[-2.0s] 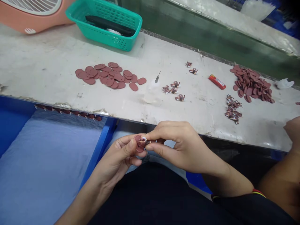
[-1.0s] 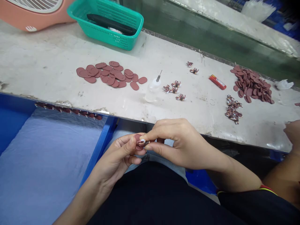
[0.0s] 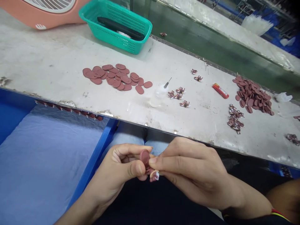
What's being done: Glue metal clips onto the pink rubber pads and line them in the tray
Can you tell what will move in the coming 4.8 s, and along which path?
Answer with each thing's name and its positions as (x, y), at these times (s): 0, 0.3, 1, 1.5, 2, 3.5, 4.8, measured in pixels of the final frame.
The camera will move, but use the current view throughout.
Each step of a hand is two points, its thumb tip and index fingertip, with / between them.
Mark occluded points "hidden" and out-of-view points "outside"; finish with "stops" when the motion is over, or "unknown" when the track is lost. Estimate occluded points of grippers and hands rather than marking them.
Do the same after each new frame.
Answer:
pink rubber pad with metal clip: (148, 164) (147, 165) (136, 161) (136, 156) (134, 159) (118, 146) (83, 124)
left hand: (147, 163)/(151, 151) (147, 166)/(151, 152) (136, 158)/(140, 153) (135, 153)/(140, 147) (132, 156)/(139, 149) (113, 144)/(121, 140) (86, 124)/(84, 126)
right hand: (162, 169)/(152, 166) (162, 170)/(149, 166) (146, 166)/(134, 167) (146, 158)/(133, 161) (146, 160)/(129, 164) (127, 158)/(117, 133) (115, 164)/(106, 162)

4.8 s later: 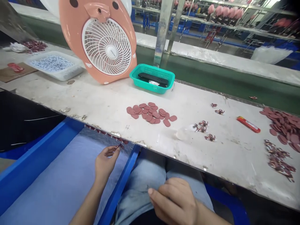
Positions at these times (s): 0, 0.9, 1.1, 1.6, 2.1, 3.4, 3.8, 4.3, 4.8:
clear plastic glue bottle: (185, 133) (185, 133) (185, 133) (200, 147) (184, 172) (229, 212) (221, 205) (228, 208) (224, 207)
pink oval rubber pad: hidden hidden hidden (153, 141) (165, 186) (159, 181) (162, 181) stops
left hand: (120, 147)/(117, 149) (120, 139)/(118, 140) (130, 134)/(128, 130) (151, 150)/(156, 145) (174, 210)/(164, 170) (154, 181)/(159, 168) (160, 183)/(164, 170) (159, 182)/(164, 169) (161, 185)/(165, 171)
right hand: (156, 197)/(150, 193) (213, 155)/(216, 146) (188, 139)/(196, 125) (195, 150)/(191, 143) (168, 179)/(172, 168) outside/(209, 186) (229, 222)/(205, 183) (233, 222)/(212, 184) (227, 216)/(211, 185)

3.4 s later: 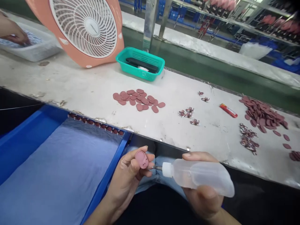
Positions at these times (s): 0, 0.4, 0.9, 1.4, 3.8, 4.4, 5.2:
clear plastic glue bottle: (199, 175) (194, 171) (199, 172) (196, 173) (172, 123) stops
pink oval rubber pad: (142, 159) (145, 159) (146, 158) (146, 159) hidden (158, 168) (157, 167)
small shiny metal clip: hidden hidden hidden hidden (208, 60) (167, 162) (165, 167)
left hand: (136, 159)/(143, 148) (141, 160)/(148, 150) (141, 159)/(148, 149) (143, 161)/(149, 151) unknown
right hand: (203, 184)/(186, 158) (197, 181)/(183, 156) (201, 182)/(188, 155) (197, 178)/(187, 156) (207, 62)/(204, 63) (169, 170)/(166, 163) (168, 173)/(164, 171)

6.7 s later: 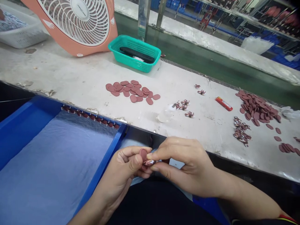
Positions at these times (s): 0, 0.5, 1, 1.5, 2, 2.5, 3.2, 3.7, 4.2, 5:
pink oval rubber pad: (144, 156) (143, 157) (147, 157) (153, 150) (148, 149) (148, 150) (144, 156) (137, 151) (136, 150) (136, 146)
small shiny metal clip: (150, 162) (149, 166) (153, 164) (159, 156) (153, 152) (153, 156) (151, 162) (142, 156) (141, 152) (141, 147)
left hand: (144, 154)/(150, 153) (141, 156)/(146, 151) (147, 154)/(152, 151) (155, 149)/(156, 148) (151, 145)/(154, 148) (149, 145)/(154, 149) (146, 156)/(150, 149) (136, 148)/(144, 147) (112, 131)/(114, 134) (114, 126)/(110, 129)
right hand: (154, 166)/(149, 163) (152, 164)/(146, 165) (160, 164)/(153, 168) (162, 159)/(158, 158) (158, 156)/(154, 153) (155, 158)/(151, 155) (156, 175)/(152, 145) (147, 163)/(142, 145) (143, 155)/(138, 150) (143, 151)/(138, 146)

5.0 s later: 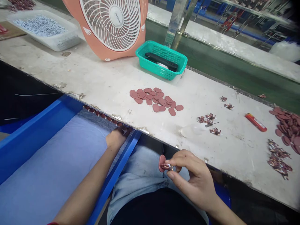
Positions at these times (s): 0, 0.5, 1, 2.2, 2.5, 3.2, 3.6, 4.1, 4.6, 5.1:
pink oval rubber pad: (162, 163) (151, 146) (121, 134) (115, 132) (88, 121) hidden hidden hidden hidden hidden
small shiny metal clip: (168, 166) (147, 154) (119, 136) (113, 134) (88, 123) hidden hidden hidden hidden hidden
left hand: (129, 130)/(125, 131) (153, 160)/(146, 156) (125, 135)/(122, 136) (117, 130)/(116, 131) (94, 119)/(91, 117) (95, 114)/(91, 112) (99, 117)/(96, 115) (103, 118)/(100, 115) (106, 120)/(103, 118) unknown
right hand: (169, 170)/(166, 165) (151, 157)/(150, 152) (157, 175)/(152, 173) (186, 168)/(188, 165) (197, 152)/(212, 145) (190, 146)/(194, 143) stops

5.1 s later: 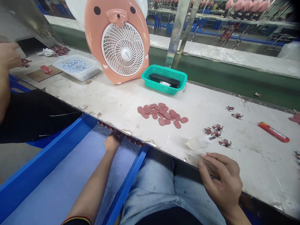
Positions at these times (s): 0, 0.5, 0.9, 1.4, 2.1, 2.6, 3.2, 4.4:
right hand: (201, 160)/(204, 157) (202, 160)/(204, 158) (202, 160)/(204, 157) (202, 160)/(204, 158) (203, 160)/(205, 155) (196, 150)/(207, 134) (210, 151)/(215, 137) (190, 169)/(186, 166)

